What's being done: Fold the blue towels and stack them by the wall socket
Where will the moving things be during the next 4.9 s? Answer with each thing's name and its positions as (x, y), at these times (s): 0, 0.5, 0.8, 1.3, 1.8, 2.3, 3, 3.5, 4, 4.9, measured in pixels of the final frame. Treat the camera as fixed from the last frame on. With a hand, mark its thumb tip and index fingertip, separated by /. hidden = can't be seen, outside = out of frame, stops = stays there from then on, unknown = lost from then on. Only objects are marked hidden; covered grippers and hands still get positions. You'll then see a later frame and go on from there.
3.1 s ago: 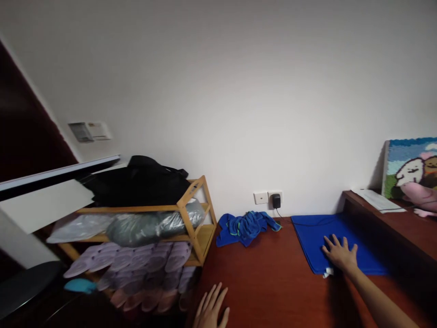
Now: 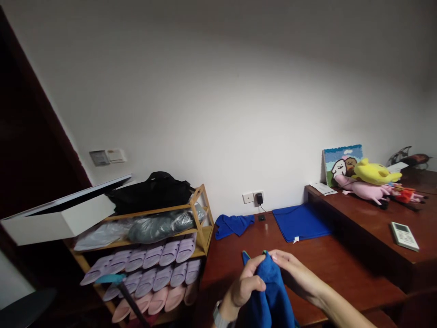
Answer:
blue towel with green trim: (268, 293) (267, 289) (265, 285) (276, 292) (283, 279) (315, 276) (307, 289) (284, 297) (275, 282) (275, 286)
left hand: (261, 289)/(271, 259) (247, 277)/(244, 271) (232, 279)/(226, 277) (271, 263)/(262, 251) (274, 280)/(267, 264) (265, 303)/(268, 296) (193, 285)/(192, 283) (188, 265)/(185, 266) (231, 265)/(230, 257) (226, 270)/(225, 265)
right hand: (271, 256)/(266, 265) (293, 244)/(287, 238) (307, 235)/(300, 231) (266, 260)/(267, 264) (279, 238)/(285, 250) (335, 213)/(332, 213) (396, 226)/(388, 219) unknown

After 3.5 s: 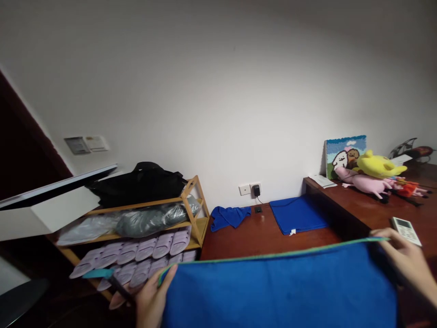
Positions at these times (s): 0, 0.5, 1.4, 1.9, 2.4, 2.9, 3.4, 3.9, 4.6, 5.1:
blue towel with green trim: (280, 293) (270, 274) (270, 277) (268, 271) (269, 274) stops
left hand: (176, 265)/(175, 265) (226, 259)/(225, 251) (220, 264)/(220, 258) (229, 251)/(227, 242) (266, 244)/(266, 236) (223, 252)/(219, 243) (228, 247)/(225, 238) (250, 250)/(246, 240) (221, 256)/(218, 247) (247, 277)/(242, 262)

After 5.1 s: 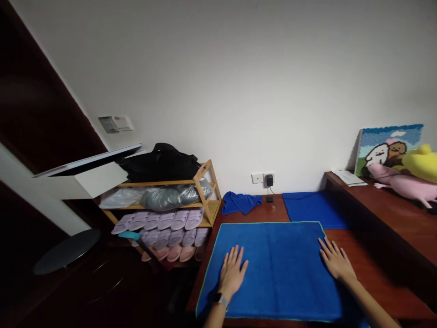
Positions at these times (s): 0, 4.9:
blue towel with green trim: (272, 266) (247, 262)
right hand: (321, 252)/(320, 240) (225, 225)/(223, 226)

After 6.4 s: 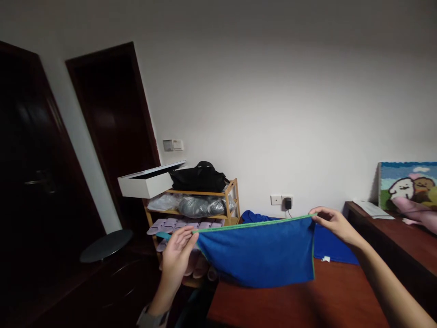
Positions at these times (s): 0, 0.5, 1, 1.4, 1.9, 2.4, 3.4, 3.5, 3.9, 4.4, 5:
blue towel with green trim: (259, 253) (270, 277) (277, 277) (269, 281) (266, 285) (271, 284) (273, 281) stops
left hand: (198, 234)/(191, 230) (207, 243)/(200, 237) (231, 224)/(228, 223) (252, 262)/(254, 258) (257, 306)/(254, 288) (255, 275)/(255, 262) (277, 271)/(276, 258) (280, 264)/(279, 253) (285, 249)/(285, 242) (261, 245)/(259, 237) (286, 247)/(286, 241)
right hand: (312, 217)/(309, 217) (353, 252)/(351, 250) (320, 232)/(319, 233) (293, 269)/(291, 262) (295, 279)/(290, 265) (294, 272)/(298, 262) (291, 250)/(294, 242) stops

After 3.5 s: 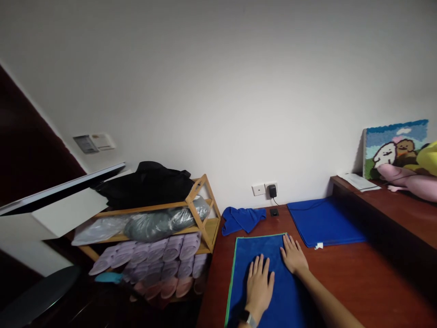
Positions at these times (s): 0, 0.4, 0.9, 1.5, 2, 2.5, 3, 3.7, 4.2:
left hand: (272, 272)/(270, 256) (275, 248)/(274, 238) (247, 250)/(244, 240) (276, 247)/(275, 237) (244, 254)/(239, 243) (237, 244)/(238, 238) (276, 250)/(275, 238) (237, 258)/(235, 247) (234, 256)/(234, 245)
right hand: (281, 247)/(284, 236) (283, 248)/(284, 237) (280, 245)/(282, 234) (281, 246)/(282, 235) (280, 246)/(283, 235) (281, 246)/(283, 235) (281, 246)/(283, 234) (281, 245)/(283, 234) (287, 275)/(288, 258)

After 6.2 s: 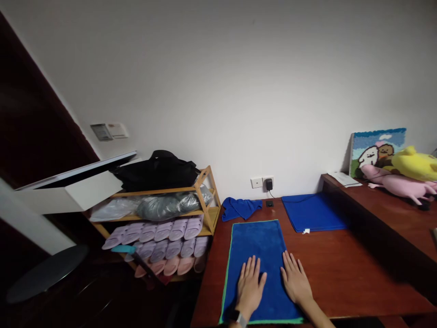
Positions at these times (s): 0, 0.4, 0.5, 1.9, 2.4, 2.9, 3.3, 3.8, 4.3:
left hand: (264, 275)/(259, 258) (244, 275)/(237, 261) (244, 275)/(238, 261) (243, 292)/(241, 275) (239, 295)/(236, 279) (252, 290)/(249, 272) (278, 280)/(275, 263) (238, 287)/(233, 270) (239, 286)/(233, 271)
right hand: (282, 268)/(283, 254) (281, 265)/(281, 251) (281, 264)/(282, 251) (283, 284)/(284, 267) (284, 287)/(282, 271) (284, 287)/(283, 270) (284, 288)/(282, 272) (284, 284)/(283, 268) (277, 261)/(279, 248)

